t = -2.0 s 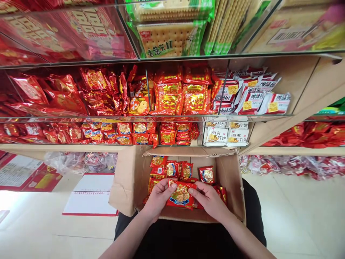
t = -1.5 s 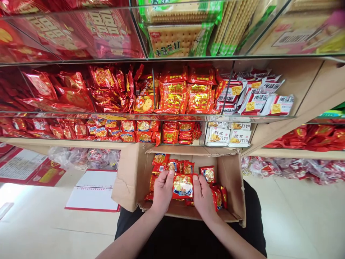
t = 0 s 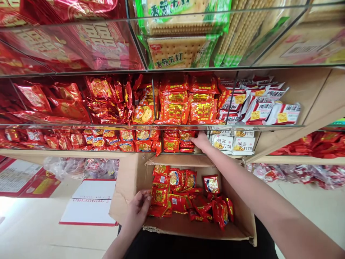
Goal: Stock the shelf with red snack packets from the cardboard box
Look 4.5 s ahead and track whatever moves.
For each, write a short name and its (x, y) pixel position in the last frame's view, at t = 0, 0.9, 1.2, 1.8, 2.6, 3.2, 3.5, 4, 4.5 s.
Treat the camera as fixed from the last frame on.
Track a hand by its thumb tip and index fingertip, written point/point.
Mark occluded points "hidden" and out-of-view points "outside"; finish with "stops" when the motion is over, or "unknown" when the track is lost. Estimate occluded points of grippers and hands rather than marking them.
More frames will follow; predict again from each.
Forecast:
red snack packet with gold lettering: hidden (193, 194) (194, 188) (190, 199) (172, 142) (171, 142) (171, 143) (172, 146) (173, 157)
left hand: (152, 196)/(152, 192) (188, 200)/(187, 188) (182, 189)/(185, 187) (185, 198)/(182, 184) (155, 202)/(155, 199) (158, 203)/(158, 202) (159, 203)/(158, 202) (158, 203)/(158, 202) (159, 198)/(159, 194)
right hand: (190, 137)/(194, 131) (203, 191)/(206, 198) (205, 198)/(202, 197) (194, 202)/(192, 196) (175, 146)/(175, 138) (174, 148)/(178, 137) (174, 150)/(177, 140) (179, 147)/(179, 146) (182, 154)/(184, 154)

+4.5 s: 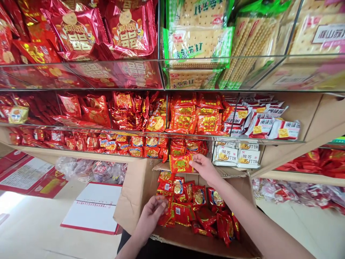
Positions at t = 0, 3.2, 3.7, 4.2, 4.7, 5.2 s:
red snack packet with blue and gold label: (178, 187) (178, 187) (178, 187) (178, 187) (179, 194) (180, 202)
left hand: (166, 202)/(165, 199) (145, 202)/(145, 186) (145, 202)/(145, 186) (146, 200)/(145, 184) stops

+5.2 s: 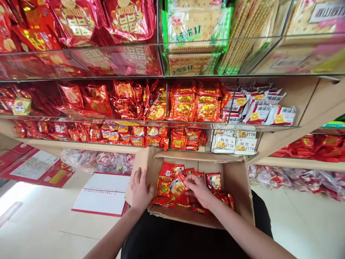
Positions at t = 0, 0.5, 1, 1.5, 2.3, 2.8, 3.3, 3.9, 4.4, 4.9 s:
red snack packet with blue and gold label: (180, 186) (186, 187) (200, 141) (192, 135) hidden hidden hidden hidden hidden hidden
red snack packet with blue and gold label: (198, 181) (198, 181) (198, 181) (198, 181) (199, 180) (200, 180) (187, 190) (185, 194) (201, 176) (202, 178)
left hand: (151, 183)/(146, 168) (183, 184)/(180, 182) (161, 183)/(160, 178) (159, 188)/(159, 186) (168, 199)/(171, 198) (173, 196)/(174, 194) (180, 178)/(180, 185) (177, 181)/(180, 186) (171, 199)/(171, 182) (172, 181)/(171, 168)
right hand: (184, 181)/(186, 180) (190, 184)/(186, 181) (202, 141)/(200, 134) (193, 139)/(195, 127) (198, 183)/(193, 172) (200, 177)/(200, 178) (195, 180)/(193, 188) (192, 185)/(190, 191) (208, 178)/(208, 175) (208, 185)/(207, 180)

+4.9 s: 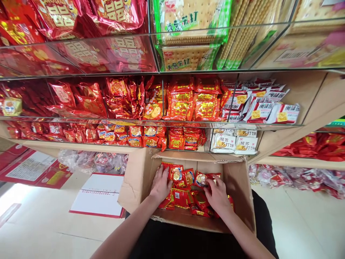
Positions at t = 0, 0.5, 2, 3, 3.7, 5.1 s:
red snack packet with gold lettering: (165, 170) (172, 180) (181, 204) (189, 161) (174, 141) hidden
left hand: (170, 182)/(169, 169) (166, 180)/(167, 169) (178, 196)/(178, 193) (149, 184)/(147, 173) (147, 189)/(149, 181) (147, 192)/(150, 182)
right hand: (207, 187)/(206, 181) (196, 187)/(194, 183) (184, 203)/(185, 202) (196, 164)/(198, 157) (177, 135)/(177, 134) unknown

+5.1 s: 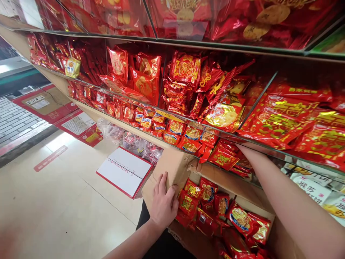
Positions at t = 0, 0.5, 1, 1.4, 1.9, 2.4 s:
red snack packet with gold lettering: (193, 191) (193, 191) (193, 191) (193, 191) (194, 187) (231, 213)

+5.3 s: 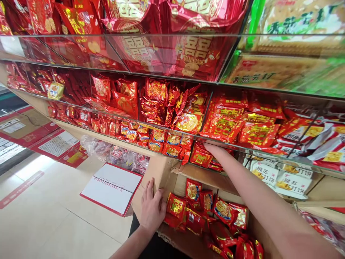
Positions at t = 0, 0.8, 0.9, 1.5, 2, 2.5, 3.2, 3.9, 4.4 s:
red snack packet with gold lettering: (176, 206) (179, 209) (186, 209) (215, 220) (243, 175) hidden hidden hidden hidden
red snack packet with white code label: (195, 221) (195, 221) (195, 221) (195, 221) (195, 221) (195, 221) (195, 221) (195, 221) (202, 220)
left hand: (160, 200)/(163, 192) (161, 198)/(163, 189) (165, 201)/(167, 189) (213, 227)/(202, 209) (167, 186)/(166, 175) (163, 187)/(156, 173) (163, 187)/(157, 173) (165, 187)/(158, 173) (193, 218)/(187, 199)
right hand: (202, 133)/(199, 133) (182, 214)/(181, 205) (191, 215)/(191, 208) (230, 222)/(220, 217) (249, 185)/(255, 185) (211, 143)/(213, 142) (210, 141)/(209, 139) (214, 215)/(206, 208) (206, 222)/(206, 219)

